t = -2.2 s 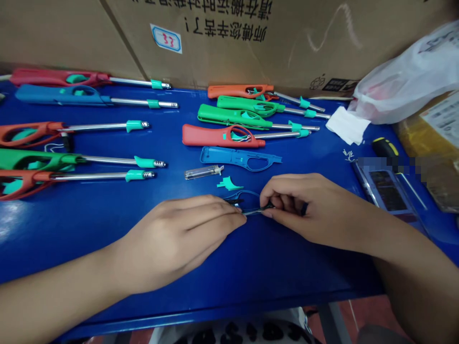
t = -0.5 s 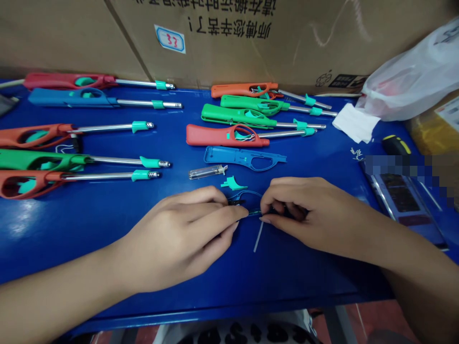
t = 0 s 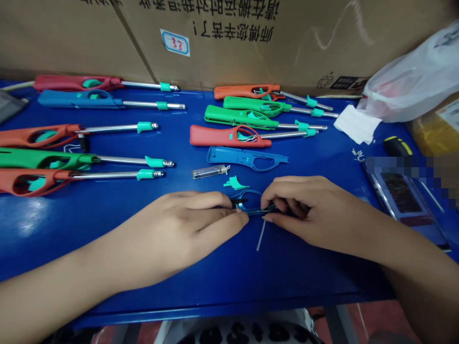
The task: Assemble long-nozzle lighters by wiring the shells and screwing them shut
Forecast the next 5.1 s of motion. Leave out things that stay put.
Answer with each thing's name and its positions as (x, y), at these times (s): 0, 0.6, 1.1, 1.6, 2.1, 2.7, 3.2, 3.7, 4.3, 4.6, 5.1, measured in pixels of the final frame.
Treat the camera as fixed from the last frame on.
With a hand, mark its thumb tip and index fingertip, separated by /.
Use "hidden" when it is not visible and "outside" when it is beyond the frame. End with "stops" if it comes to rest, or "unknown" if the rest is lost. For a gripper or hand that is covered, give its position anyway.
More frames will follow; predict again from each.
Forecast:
open blue lighter shell with metal nozzle and wires: (252, 206) (251, 206) (240, 207) (242, 207) (244, 208) (247, 211) (246, 211) (242, 209) (241, 209) (243, 210) (246, 208)
teal plastic trigger: (234, 183) (234, 183) (234, 183) (237, 186) (233, 188) (251, 205) (251, 207) (250, 202) (250, 201) (255, 203) (255, 198)
left hand: (228, 229)/(247, 219) (227, 219)/(239, 219) (223, 200)/(231, 192) (224, 187)/(241, 184) (230, 190)/(237, 185) (238, 215)/(258, 200) (241, 216)/(254, 182) (229, 218)/(236, 196) (228, 217)/(238, 199) (231, 218)/(238, 201) (233, 218)/(242, 203)
right hand: (272, 213)/(266, 214) (273, 213)/(266, 214) (272, 212)/(268, 215) (278, 211)/(272, 216) (276, 207)/(269, 207) (262, 217)/(259, 203) (260, 214)/(245, 203) (257, 207)/(247, 202) (258, 205)/(249, 201) (263, 209)/(257, 208) (262, 206)/(258, 198)

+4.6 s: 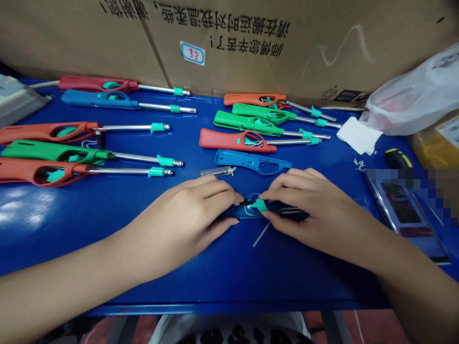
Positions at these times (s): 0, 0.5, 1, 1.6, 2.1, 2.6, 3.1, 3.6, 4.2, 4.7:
teal plastic trigger: (260, 204) (260, 200) (262, 200) (267, 196) (268, 196) (268, 197) (268, 195) (263, 205) (259, 206) (258, 205)
left hand: (237, 218)/(244, 202) (239, 217)/(247, 204) (240, 216)/(250, 204) stops
right hand: (267, 210)/(262, 210) (267, 208)/(263, 200) (269, 208)/(264, 202) (269, 199)/(266, 197) (268, 197)/(266, 195) (267, 199)/(265, 195) (271, 199)/(269, 196) (274, 210)/(263, 207) (270, 212)/(267, 215) (277, 212)/(272, 218)

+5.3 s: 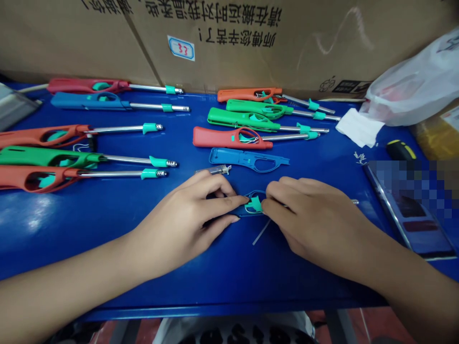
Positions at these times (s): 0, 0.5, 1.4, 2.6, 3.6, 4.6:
right hand: (283, 208)/(270, 217) (277, 211)/(268, 219) (276, 210)/(269, 218) (275, 202)/(267, 207) stops

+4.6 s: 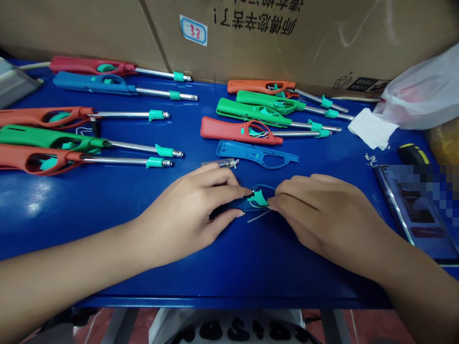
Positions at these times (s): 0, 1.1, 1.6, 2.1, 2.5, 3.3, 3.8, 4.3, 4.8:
clear lighter gas tank: (223, 164) (223, 164) (223, 164) (223, 164) (223, 164) (223, 164) (218, 163) (219, 167) (233, 198)
left hand: (240, 207)/(254, 195) (231, 208)/(260, 193) (232, 207)/(263, 193) (238, 211)/(250, 201) (237, 207)/(257, 204) (237, 208)/(254, 202) (220, 169)/(221, 159) (218, 171)/(222, 160) (231, 200)/(240, 201)
right hand: (284, 202)/(273, 207) (275, 200)/(294, 201) (281, 197)/(292, 200) (293, 198)/(287, 203) (296, 197)/(289, 201) (289, 199)/(284, 202) (275, 208)/(268, 210) (273, 207)/(266, 211) (274, 203)/(268, 207)

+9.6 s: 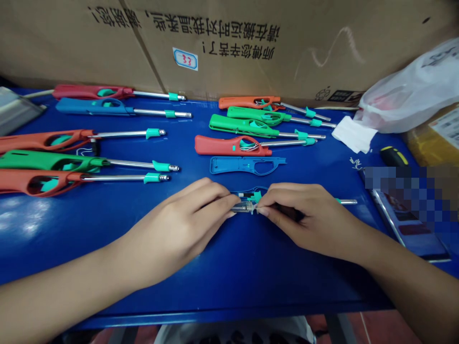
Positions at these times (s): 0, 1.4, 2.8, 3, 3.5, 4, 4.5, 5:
clear lighter gas tank: (239, 206) (241, 206) (233, 201) stops
left hand: (228, 218)/(242, 203) (228, 219)/(244, 201) (226, 207)/(237, 200) (226, 205)/(236, 202) (227, 205)/(235, 196) stops
right hand: (263, 210)/(260, 219) (265, 207)/(264, 212) (266, 206)/(251, 201) (264, 215)/(245, 205) (268, 216)/(247, 198) (265, 217)/(243, 200) (272, 203)/(255, 176) (274, 194)/(261, 180)

